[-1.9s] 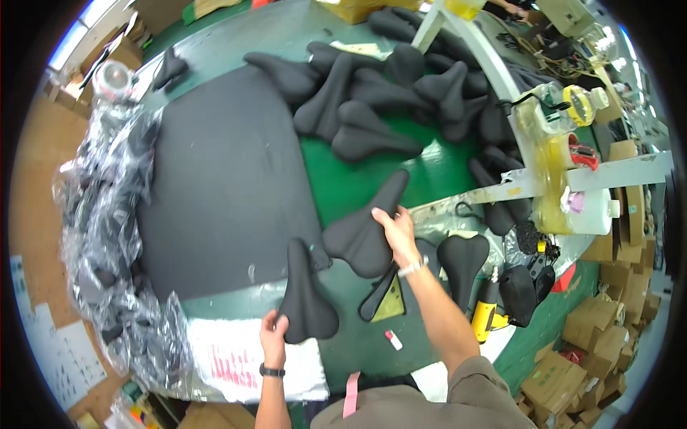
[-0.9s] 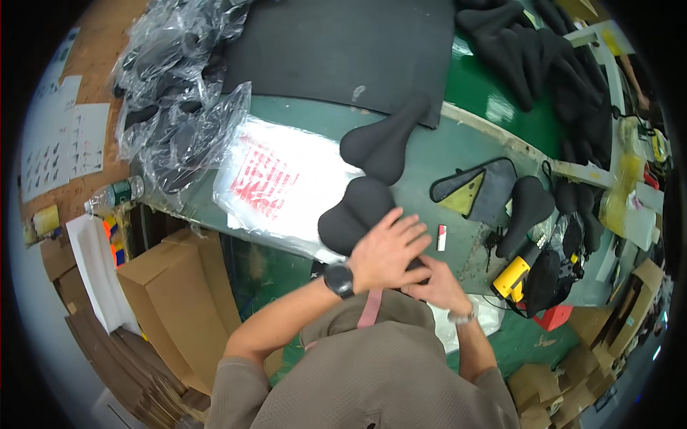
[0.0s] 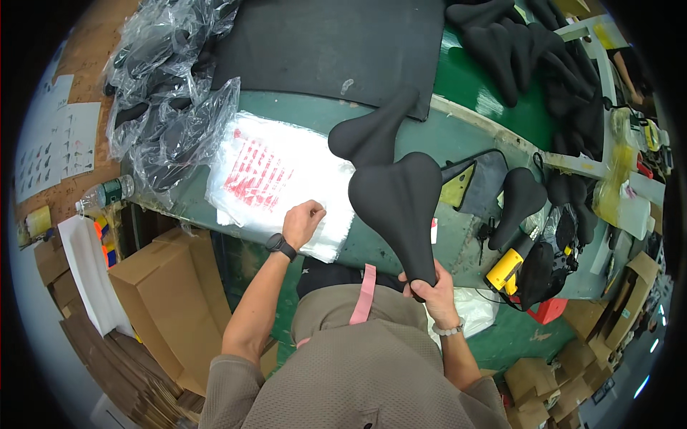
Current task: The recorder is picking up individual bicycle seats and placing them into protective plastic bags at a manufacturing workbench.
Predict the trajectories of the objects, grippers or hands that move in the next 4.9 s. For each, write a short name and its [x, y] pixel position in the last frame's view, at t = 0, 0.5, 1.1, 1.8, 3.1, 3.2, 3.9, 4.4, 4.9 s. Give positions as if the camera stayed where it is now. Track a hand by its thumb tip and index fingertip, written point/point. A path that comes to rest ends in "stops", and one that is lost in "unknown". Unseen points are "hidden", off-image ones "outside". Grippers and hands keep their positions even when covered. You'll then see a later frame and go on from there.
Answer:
black bicycle saddle: [399, 204] [393, 204] [322, 196] [165, 116] stops
black bicycle saddle: [372, 133] [372, 133] [372, 133] [368, 141] [364, 194] [365, 197] [353, 148] [272, 109] hidden
black bicycle saddle: [492, 56] [492, 56] [492, 56] [492, 56] [492, 56] [492, 56] [492, 56] [492, 56] [472, 50]
clear plastic bag: [281, 182] [283, 179] [322, 198] [165, 116] stops
clear plastic bag: hidden hidden hidden hidden [287, 177] [289, 175] [358, 121] [276, 106] hidden
left hand: [324, 211]/[319, 212] [316, 202]/[318, 202] [358, 268]/[364, 261] [248, 153]/[247, 145] [315, 184]/[317, 187] [306, 180]/[311, 181] [319, 245]/[316, 243] [251, 114]/[267, 112] [391, 115]/[373, 97]
right hand: [410, 283]/[412, 261] [397, 284]/[401, 255] [350, 251]/[355, 222] [396, 122]/[386, 93] [376, 246]/[392, 207] [379, 246]/[394, 208] [379, 209]/[377, 187] [362, 156]/[360, 141] [445, 73]/[462, 79]

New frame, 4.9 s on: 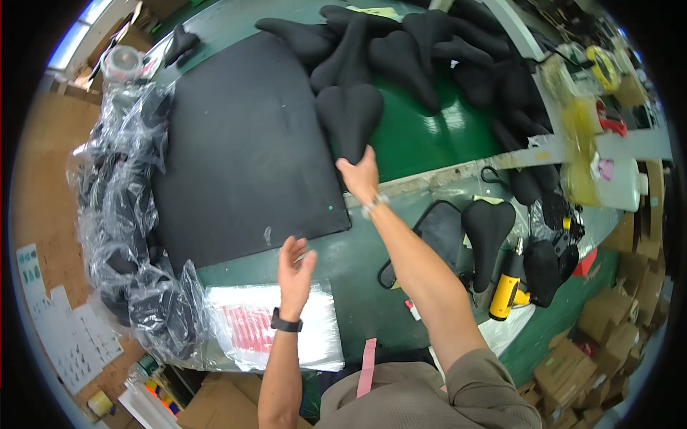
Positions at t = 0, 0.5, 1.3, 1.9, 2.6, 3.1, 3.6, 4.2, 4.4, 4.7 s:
black bicycle saddle: [350, 118] [351, 291] [366, 377] [417, 376] [521, 283] [544, 217] stops
black bicycle saddle: [524, 184] [524, 184] [524, 184] [524, 184] [524, 184] [524, 184] [528, 178] [513, 297] [465, 304] [372, 303]
left hand: [308, 255]/[289, 239] [350, 310]/[295, 256] [344, 358]/[337, 344] [417, 363]/[400, 334] [368, 338]/[364, 333] [367, 341]/[360, 336] [353, 317]/[347, 311] [438, 325]/[435, 288] [418, 342]/[407, 310] [393, 352]/[372, 331]
right hand: [339, 163]/[363, 148] [381, 352]/[396, 304] [400, 404]/[407, 362] [418, 410]/[432, 374] [503, 324]/[519, 309] [540, 257]/[550, 243] [527, 183]/[536, 182] [534, 309]/[533, 288] [496, 292]/[493, 273] [378, 337]/[381, 316]

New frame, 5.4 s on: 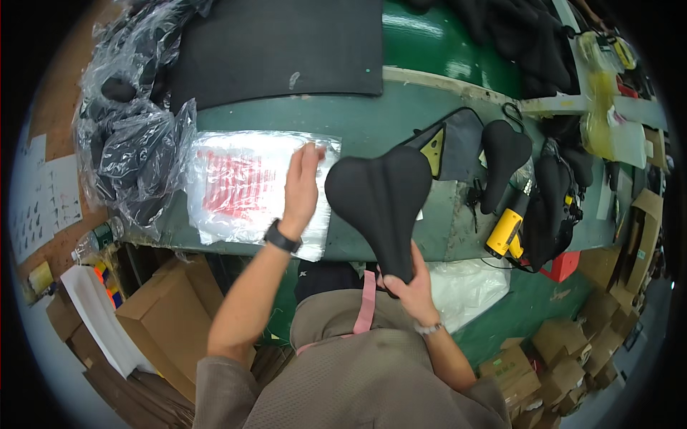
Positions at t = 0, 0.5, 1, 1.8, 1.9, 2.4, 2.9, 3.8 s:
black bicycle saddle: [383, 198] [360, 196] [359, 197] [364, 199] [366, 198] [359, 191] [360, 193] [368, 208]
black scissors: [474, 202] [474, 209] [457, 221] [462, 221] [467, 225] [357, 186] [363, 208] [459, 205]
left hand: [316, 156]/[322, 150] [357, 223]/[373, 231] [354, 222]/[377, 232] [356, 222]/[382, 233] [354, 221]/[383, 231] [364, 222]/[389, 227] [365, 227]/[390, 233] [315, 207]/[302, 205]
right hand: [383, 277]/[399, 238] [464, 216]/[478, 215] [464, 234]/[459, 238] [458, 237]/[479, 227] [454, 238]/[479, 225] [374, 226]/[376, 188] [376, 246]/[384, 212] [368, 242]/[382, 225]

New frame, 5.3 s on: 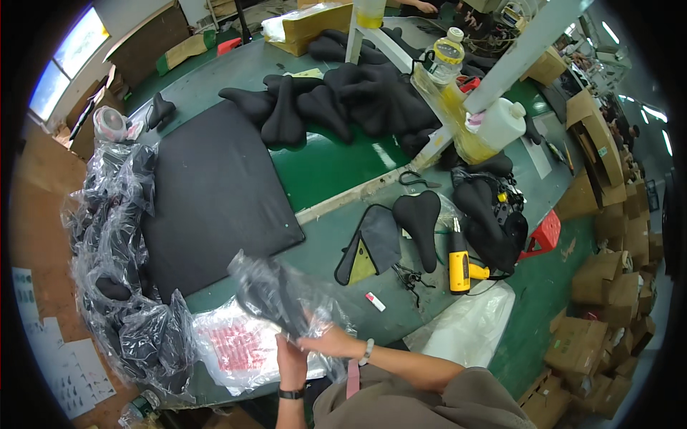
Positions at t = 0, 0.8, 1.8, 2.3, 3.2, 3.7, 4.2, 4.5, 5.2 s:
black bicycle saddle: [274, 295] [150, 292] stops
black bicycle saddle: [370, 91] [366, 96] [308, 262] [315, 284] [327, 327] [318, 319] [323, 302] [259, 300] [245, 301]
clear plastic bag: [288, 302] [151, 290] stops
clear plastic bag: hidden [255, 289] [255, 289] [255, 289] [255, 289] [251, 289] [257, 287] [257, 297] [242, 298]
left hand: [283, 335]/[294, 329] [270, 308]/[267, 302] [298, 302]/[286, 290] [368, 347]/[362, 317] [299, 339]/[293, 341] [310, 315]/[300, 317] [293, 279]/[292, 283] [299, 297]/[304, 299] [277, 303]/[285, 303]
right hand: [301, 339]/[302, 313] [376, 119]/[395, 129] [357, 300]/[358, 274] [368, 337]/[368, 319] [372, 344]/[374, 334] [373, 332]/[375, 316] [377, 329]/[382, 309] [341, 319]/[338, 285] [330, 319]/[319, 289]

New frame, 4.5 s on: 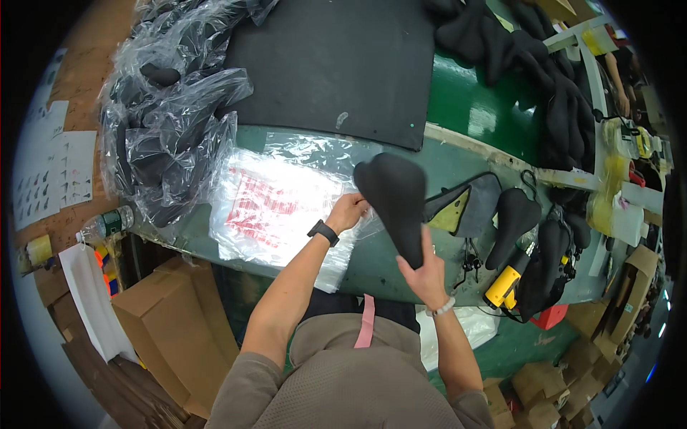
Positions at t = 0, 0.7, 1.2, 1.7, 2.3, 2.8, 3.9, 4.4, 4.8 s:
black bicycle saddle: [395, 195] [369, 190] [363, 148] [226, 117] hidden hidden hidden hidden hidden
black bicycle saddle: [494, 47] [494, 47] [494, 47] [494, 47] [496, 41] [444, 145] [340, 239] [344, 172] [113, 85]
black bicycle saddle: [458, 32] [458, 32] [458, 32] [458, 32] [458, 32] [372, 39] [339, 86] stops
clear plastic bag: [317, 172] [300, 163] [351, 145] [221, 123] hidden hidden hidden hidden hidden
clear plastic bag: hidden hidden hidden hidden hidden hidden [289, 214] [356, 195] [109, 91]
left hand: [363, 201]/[365, 205] [335, 192]/[342, 197] [374, 261]/[378, 252] [203, 137]/[215, 134] [396, 191]/[395, 171] [400, 74]/[397, 58] [328, 234]/[330, 232] [331, 245]/[341, 235] [165, 127]/[181, 114]
right hand: [403, 256]/[429, 223] [389, 247]/[404, 211] [410, 224]/[401, 211] [353, 191]/[356, 163] [482, 69]/[487, 74] [442, 226]/[457, 214] [355, 281]/[364, 247] [351, 243]/[360, 217] [353, 102]/[372, 101]

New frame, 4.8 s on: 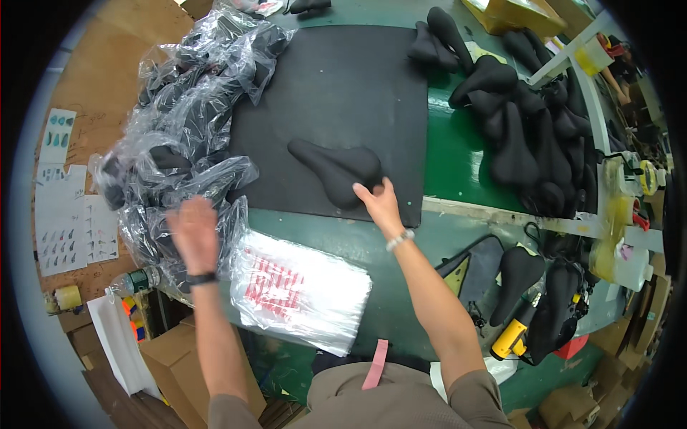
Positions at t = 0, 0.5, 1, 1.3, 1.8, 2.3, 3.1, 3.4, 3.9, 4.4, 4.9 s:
black bicycle saddle: [341, 169] [408, 268] [408, 268] [375, 294] [379, 292] [401, 279] [397, 286] [422, 289] [430, 295] [373, 296] [377, 283]
clear plastic bag: hidden hidden hidden hidden hidden hidden hidden hidden [319, 282] [313, 277] [362, 260]
stack of red-printed plastic bags: [298, 292] [298, 292] [298, 292] [298, 292] [299, 290] [315, 282] [315, 286] stops
left hand: [188, 215]/[202, 200] [345, 311]/[341, 308] [345, 296]/[348, 294] [349, 293]/[351, 292] [263, 296]/[241, 308] [288, 300]/[296, 296] [296, 313]/[298, 314] [307, 319]/[290, 312] [371, 291]/[358, 285] [354, 278]/[355, 279] [382, 345]/[387, 340]
right hand: [358, 187]/[378, 179] [423, 257]/[414, 240] [404, 308]/[416, 296] [383, 342]/[404, 313] [388, 338]/[404, 312] [402, 324]/[419, 301] [404, 328]/[413, 311] [417, 333]/[430, 314] [425, 339]/[441, 319] [398, 337]/[412, 312] [396, 335]/[400, 314]

